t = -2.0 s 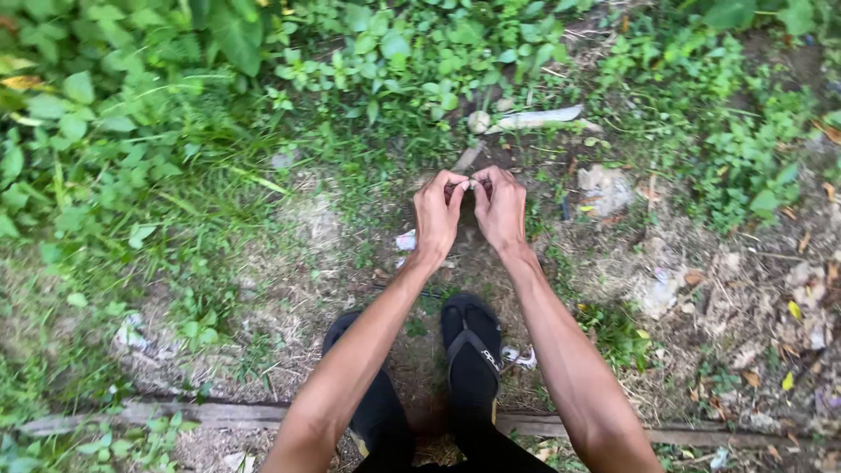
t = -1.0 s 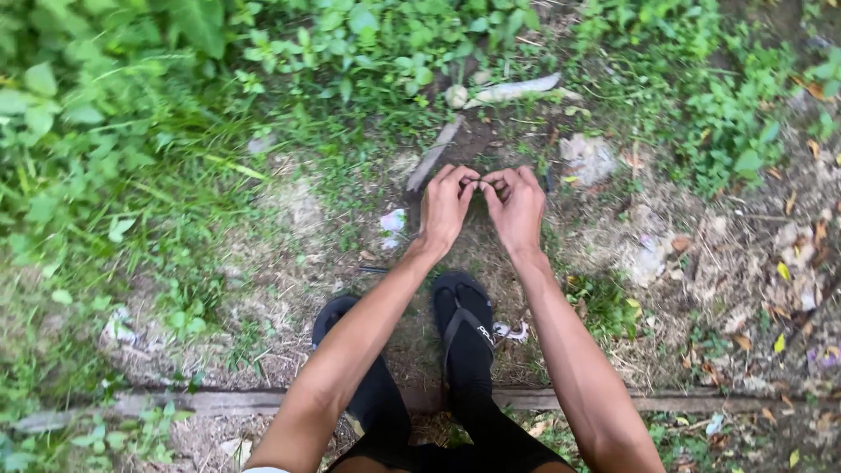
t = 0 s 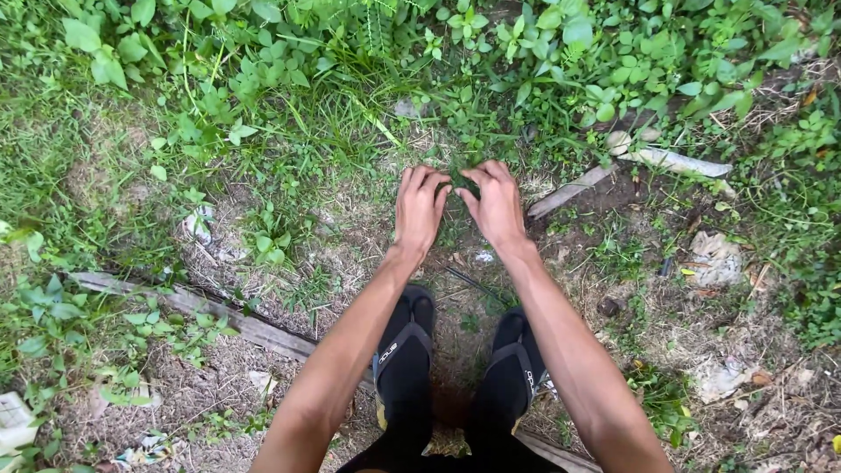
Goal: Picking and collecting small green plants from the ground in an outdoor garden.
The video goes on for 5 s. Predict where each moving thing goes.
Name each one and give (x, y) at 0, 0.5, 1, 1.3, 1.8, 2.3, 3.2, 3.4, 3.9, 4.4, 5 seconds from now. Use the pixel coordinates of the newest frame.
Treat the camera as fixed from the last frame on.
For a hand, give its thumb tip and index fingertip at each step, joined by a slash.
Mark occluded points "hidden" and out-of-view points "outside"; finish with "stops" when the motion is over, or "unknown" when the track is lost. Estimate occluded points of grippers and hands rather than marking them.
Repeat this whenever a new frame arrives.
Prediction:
small leafy green sprig: hidden hidden hidden hidden hidden hidden (470, 154) (466, 158) (465, 161) (537, 190) (655, 266)
left hand: (446, 190)/(445, 179) (444, 185)/(444, 179) (486, 191)/(484, 186) (582, 216)/(581, 211) (644, 269)/(654, 266) (593, 236)/(598, 227) (458, 173)/(451, 153) (454, 169)/(453, 156) (452, 176)/(453, 173) (530, 196)/(523, 188) (637, 266)/(642, 257)
right hand: (463, 194)/(462, 171) (469, 182)/(460, 172) (501, 188)/(500, 181) (592, 217)/(597, 210) (661, 287)/(665, 274) (616, 240)/(623, 236) (480, 180)/(488, 149) (474, 177)/(472, 159) (474, 178)/(471, 171) (540, 205)/(548, 200) (651, 284)/(657, 275)

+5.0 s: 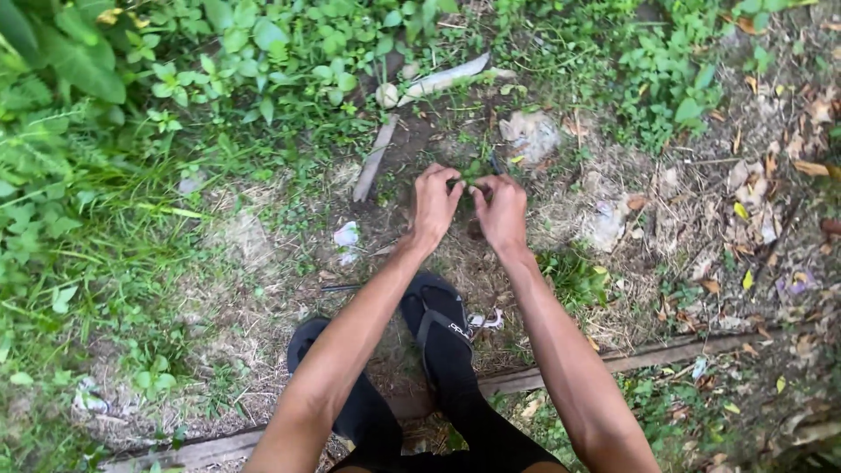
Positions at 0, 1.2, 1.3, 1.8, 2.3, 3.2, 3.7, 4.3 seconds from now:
left hand: (458, 184)/(457, 174) (269, 228)/(243, 215) (260, 238)/(225, 221) (253, 233)/(248, 229) (286, 220)/(284, 214) (455, 182)/(452, 172) (338, 186)/(334, 178) (279, 186)/(254, 160)
right hand: (476, 192)/(475, 181) (284, 227)/(268, 206) (271, 234)/(253, 211) (271, 224)/(261, 219) (296, 212)/(295, 206) (471, 186)/(474, 171) (365, 180)/(359, 167) (298, 175)/(278, 148)

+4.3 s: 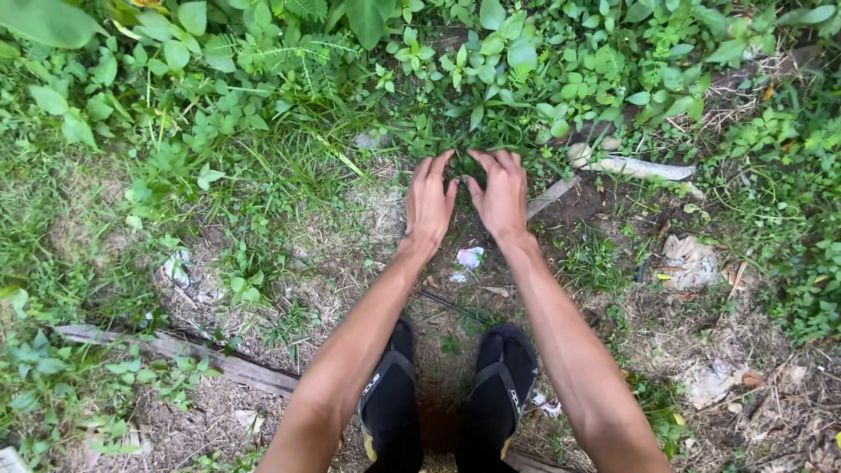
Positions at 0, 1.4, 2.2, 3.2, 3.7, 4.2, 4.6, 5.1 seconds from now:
tuft of green grass blades: hidden hidden hidden (434, 134) (436, 143) (475, 165) (569, 205) (641, 279)
left hand: (452, 184)/(448, 151) (598, 247)/(599, 239) (597, 255)/(599, 250) (432, 160)/(420, 128) (427, 156)/(429, 147) (464, 174)/(462, 164) (557, 211)/(556, 199) (620, 291)/(621, 286)
right hand: (472, 182)/(473, 151) (610, 249)/(615, 241) (614, 269)/(623, 259) (448, 158)/(450, 124) (458, 165)/(450, 148) (479, 180)/(484, 171) (568, 220)/(575, 212) (622, 304)/(628, 297)

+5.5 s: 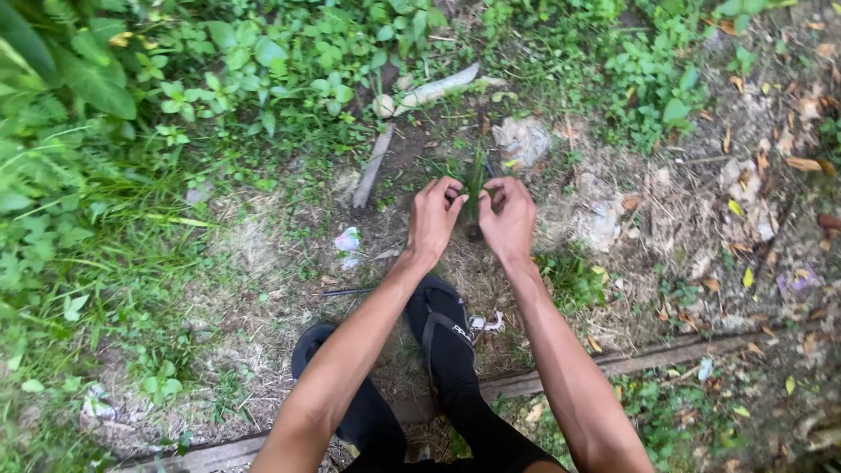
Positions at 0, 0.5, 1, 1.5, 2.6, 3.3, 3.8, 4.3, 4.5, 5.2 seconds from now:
thin green weed sprig: hidden hidden (321, 135) (323, 134) (439, 152) (481, 192) hidden hidden hidden hidden
left hand: (463, 199)/(458, 187) (336, 175)/(330, 164) (316, 149)/(308, 132) (318, 145)/(315, 139) (435, 164)/(430, 161) (472, 189)/(468, 184) (356, 167)/(343, 156) (320, 153)/(304, 125) (315, 146)/(312, 128) (312, 144)/(309, 137)
right hand: (486, 194)/(490, 187) (370, 166)/(367, 154) (334, 146)/(328, 127) (337, 145)/(333, 137) (443, 168)/(445, 162) (492, 188)/(500, 188) (381, 154)/(383, 145) (338, 143)/(335, 130) (336, 140)/(327, 129) (324, 142)/(321, 134)

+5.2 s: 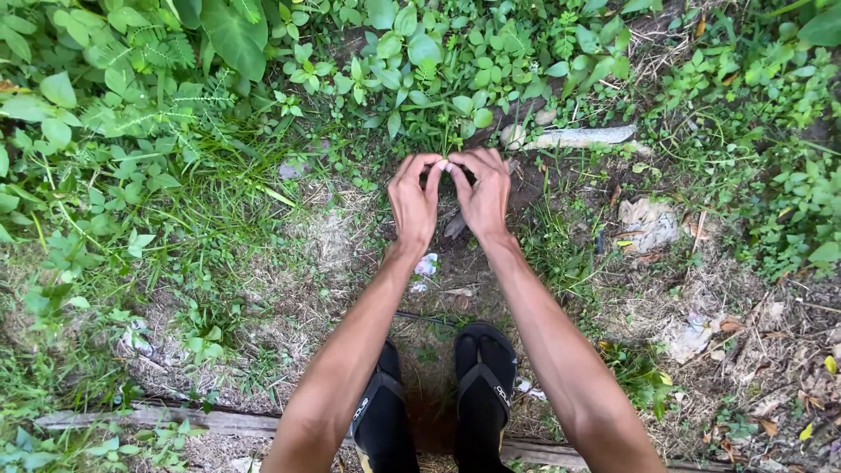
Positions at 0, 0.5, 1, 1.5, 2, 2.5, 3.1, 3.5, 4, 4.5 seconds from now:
thin-stemmed green seedling: (448, 147) (539, 187) (580, 256) (570, 250) hidden hidden hidden hidden hidden hidden
narrow-bladed grass sprig: hidden hidden hidden hidden (523, 137) (506, 132) (508, 136) (539, 172) (596, 233) (594, 263)
left hand: (439, 165)/(438, 157) (531, 209)/(529, 203) (567, 271)/(571, 266) (551, 249)/(549, 244) (482, 182)/(482, 159) (496, 154)/(497, 140) (497, 157)/(499, 150) (526, 195)/(526, 187) (579, 245)/(579, 242) (567, 271)/(566, 267)
right hand: (451, 166)/(451, 157) (535, 209)/(541, 202) (575, 283)/(578, 271) (584, 265)/(588, 258) (521, 193)/(538, 163) (504, 164)/(511, 145) (506, 164)/(508, 156) (535, 198)/(541, 190) (586, 257)/(593, 244) (580, 279)/(584, 275)

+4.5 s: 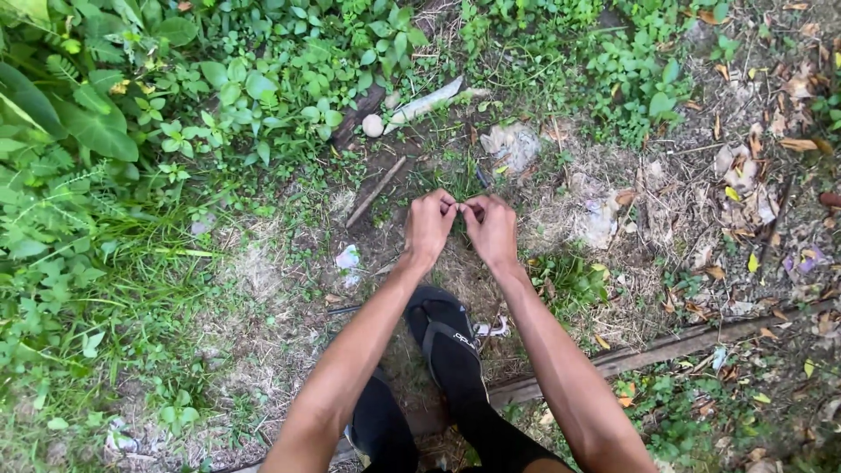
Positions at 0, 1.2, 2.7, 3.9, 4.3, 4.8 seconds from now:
left hand: (452, 207)/(450, 204) (412, 135)/(409, 129) (443, 199)/(441, 197) (446, 216)/(430, 184) (439, 211)/(434, 189) (414, 199)/(405, 179)
right hand: (464, 208)/(467, 204) (428, 143)/(425, 130) (463, 208)/(465, 202) (453, 224)/(460, 184) (449, 212)/(447, 184) (437, 196)/(437, 172)

